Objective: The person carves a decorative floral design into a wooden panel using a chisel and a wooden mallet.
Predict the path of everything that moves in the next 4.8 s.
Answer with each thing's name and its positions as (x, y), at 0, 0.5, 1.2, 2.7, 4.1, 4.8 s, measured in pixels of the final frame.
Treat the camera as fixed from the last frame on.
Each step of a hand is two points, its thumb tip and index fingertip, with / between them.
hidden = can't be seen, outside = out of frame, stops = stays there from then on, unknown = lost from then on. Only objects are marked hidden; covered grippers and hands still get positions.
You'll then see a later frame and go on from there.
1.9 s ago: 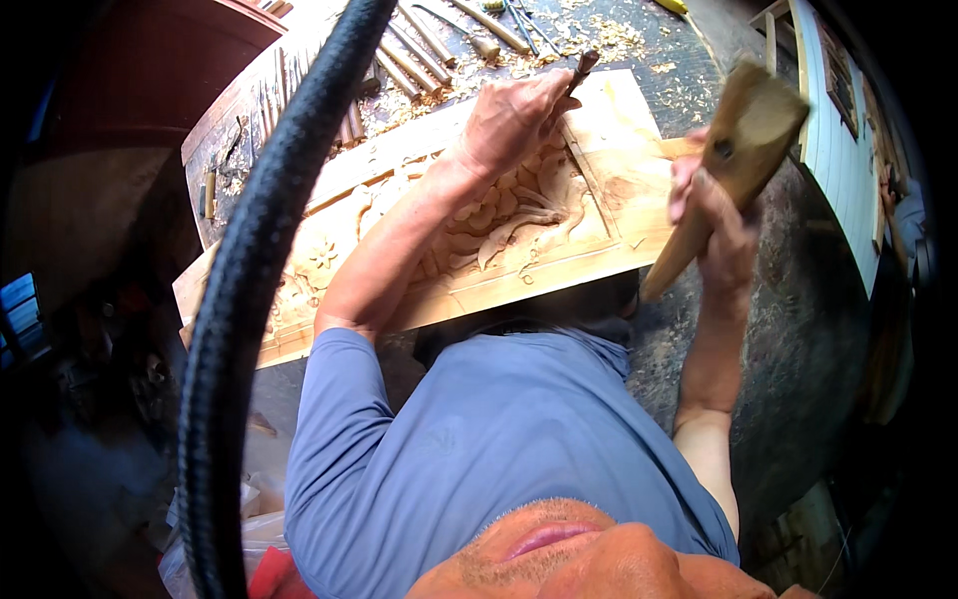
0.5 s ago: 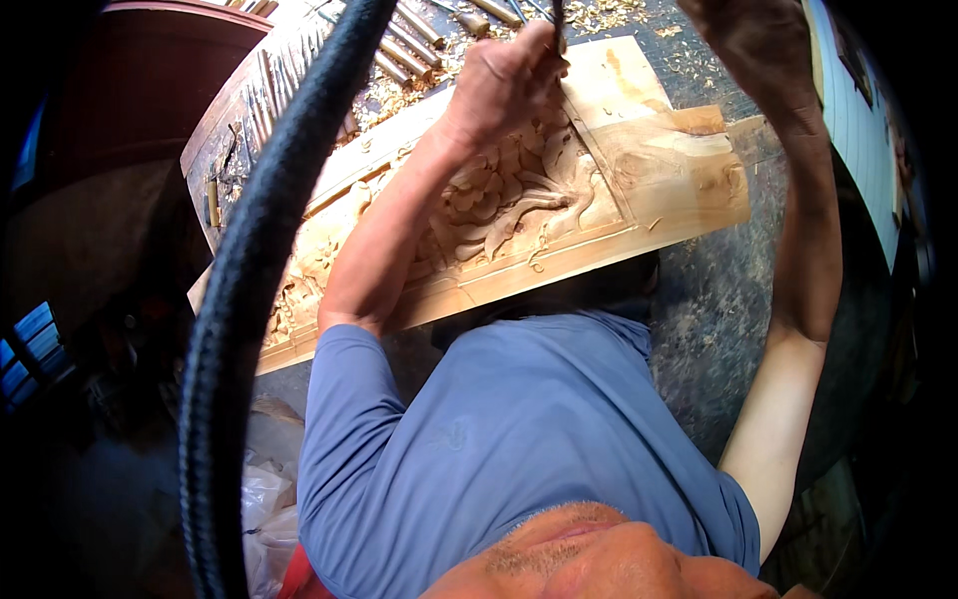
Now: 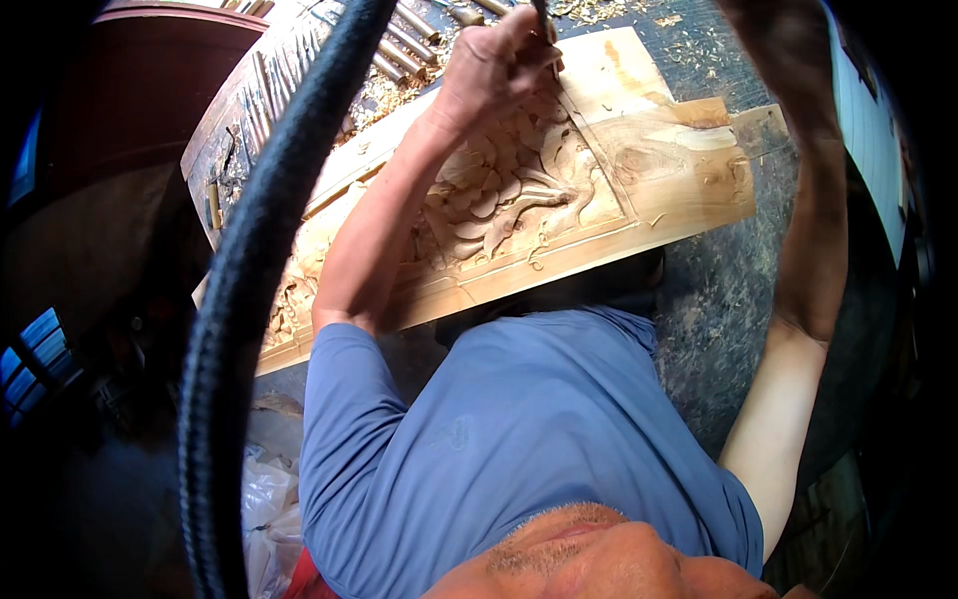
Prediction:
wooden mallet: hidden hidden (801, 13) (664, 180) (629, 154) (735, 122)
dark metal chisel: (545, 27) (550, 32) (539, 30) (251, 86) hidden hidden
left hand: (554, 55)/(547, 43) (563, 49)/(553, 46) (553, 51)/(548, 44) (280, 67)/(289, 67) (326, 56)/(327, 46) (503, 46)/(503, 37)

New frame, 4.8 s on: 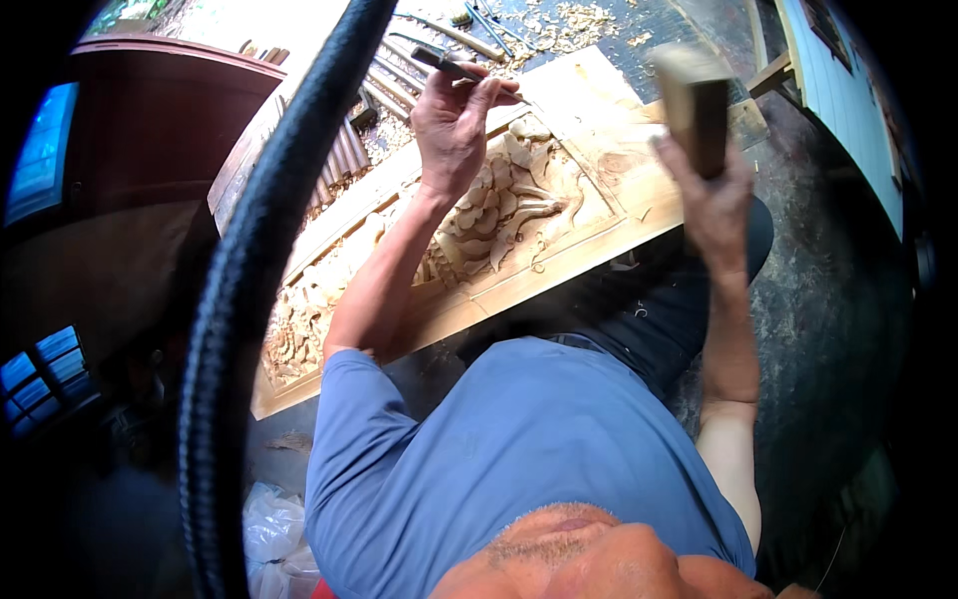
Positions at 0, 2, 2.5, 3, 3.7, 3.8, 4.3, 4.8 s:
wooden mallet: (698, 112) (608, 37) (662, 31) (720, 31) (639, 37) (626, 39) (718, 44) (716, 64)
dark metal chisel: (461, 70) (543, 73) (527, 70) (534, 67) (540, 71) (561, 71) (532, 78) (539, 76)
left hand: (490, 81)/(489, 73) (552, 95)/(533, 84) (539, 85)/(531, 69) (543, 87)/(536, 72) (548, 96)/(540, 86) (551, 99)/(542, 87) (554, 90)/(538, 82) (544, 89)/(542, 81)
right hand: (657, 145)/(672, 137) (640, 28)/outside unknown

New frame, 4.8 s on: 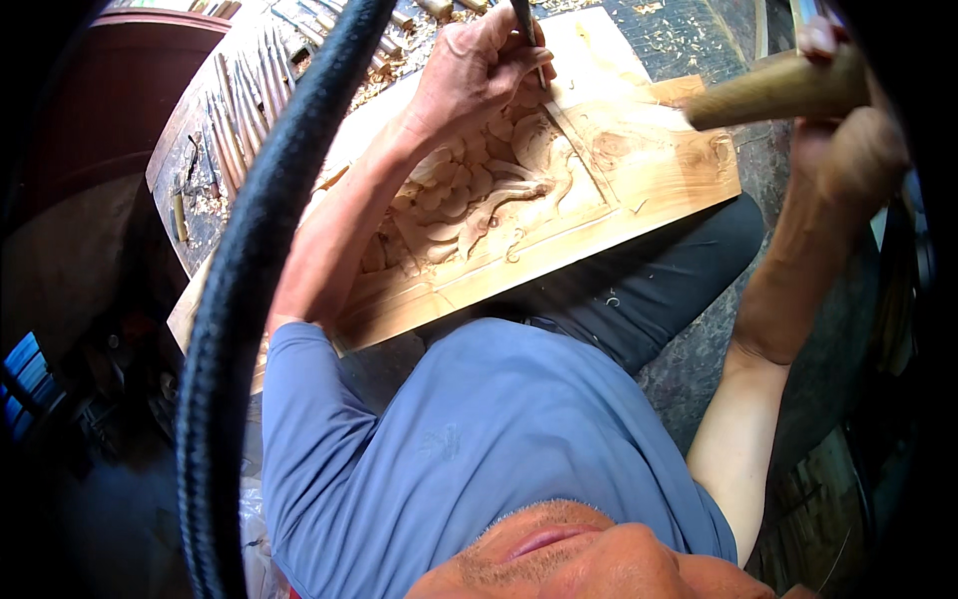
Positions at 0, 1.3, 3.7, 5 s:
wooden mallet: (793, 90) (777, 90) (809, 99) (653, 19)
dark metal chisel: (528, 33) (474, 33) (522, 32) (565, 53)
left hand: (533, 49)/(530, 39) (511, 56)/(511, 49) (541, 53)/(534, 52) (560, 80)/(550, 74)

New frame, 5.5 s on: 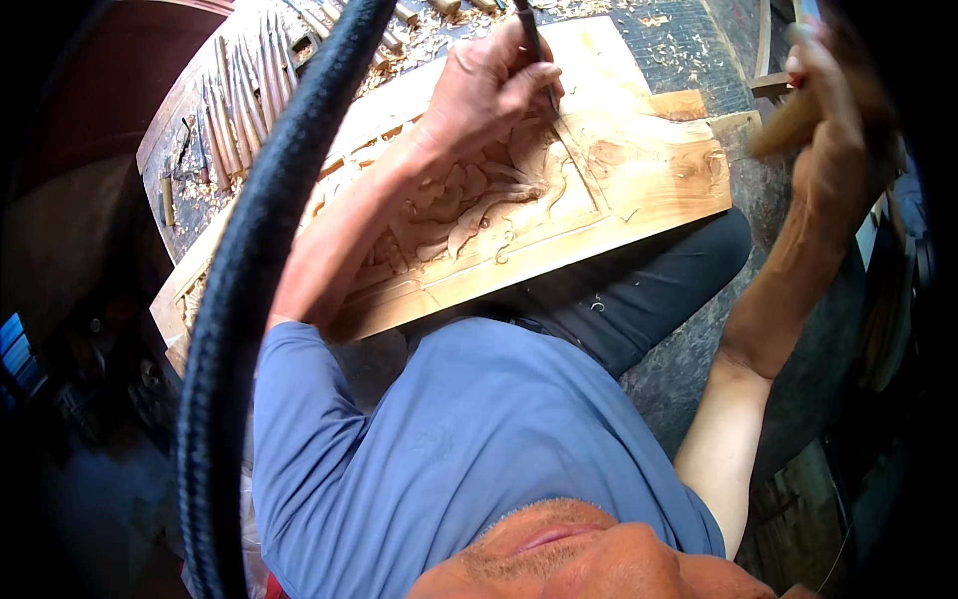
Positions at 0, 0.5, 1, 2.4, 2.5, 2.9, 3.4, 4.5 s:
wooden mallet: (808, 112) (791, 110) (798, 137) (735, 175) (738, 177) (751, 188) (752, 190) (772, 115)
dark metal chisel: hidden hidden hidden hidden hidden (466, 43) (495, 71) (556, 64)
left hand: (555, 71)/(543, 67) (562, 82)/(553, 71) (562, 76)/(547, 74) (276, 48)/(271, 45) (276, 46)/(273, 44) (503, 60)/(504, 51) (527, 89)/(527, 82) (566, 99)/(554, 87)

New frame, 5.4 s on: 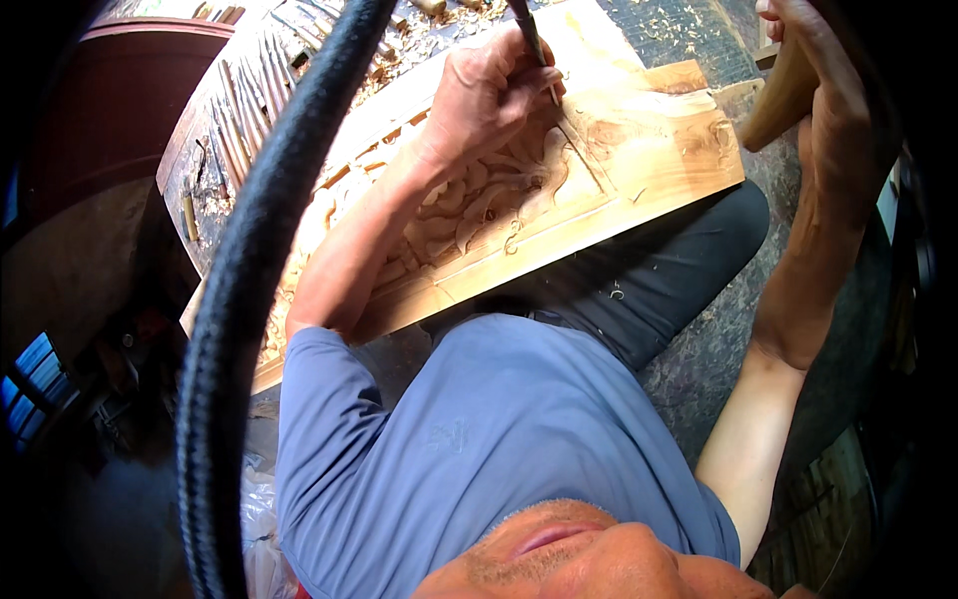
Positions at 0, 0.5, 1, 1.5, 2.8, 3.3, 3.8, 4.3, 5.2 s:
wooden mallet: (790, 82) (795, 77) (800, 75) (727, 34) (690, 32) (808, 54) (800, 96) (781, 144) (725, 152)
dark metal chisel: (534, 45) (538, 43) (541, 45) (541, 47) (559, 50) (545, 54) (548, 55) (444, 27) hidden
left hand: (548, 74)/(543, 65) (561, 76)/(550, 67) (560, 74)/(553, 67) (557, 84)/(552, 76) (568, 88)/(561, 80) (560, 86)/(558, 79) (564, 91)/(560, 82) (448, 23)/(457, 19) (265, 73)/(259, 73)

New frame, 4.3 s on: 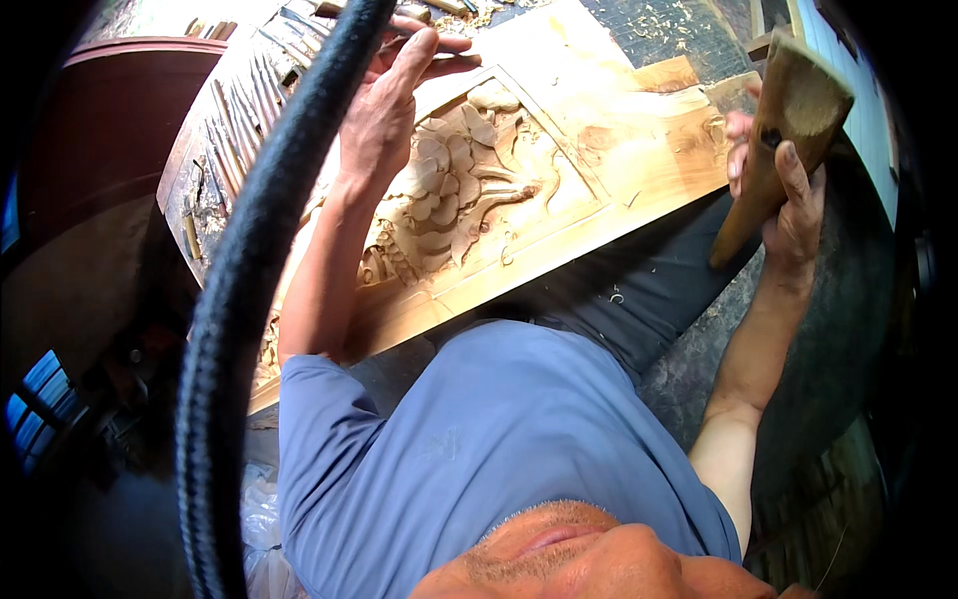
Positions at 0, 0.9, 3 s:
wooden mallet: (778, 142) (723, 151) (823, 141)
left hand: (430, 36)/(439, 30) (257, 91)/(252, 90) (567, 113)/(565, 108)
right hand: (777, 145)/(746, 92) (716, 139)/(706, 138) unknown

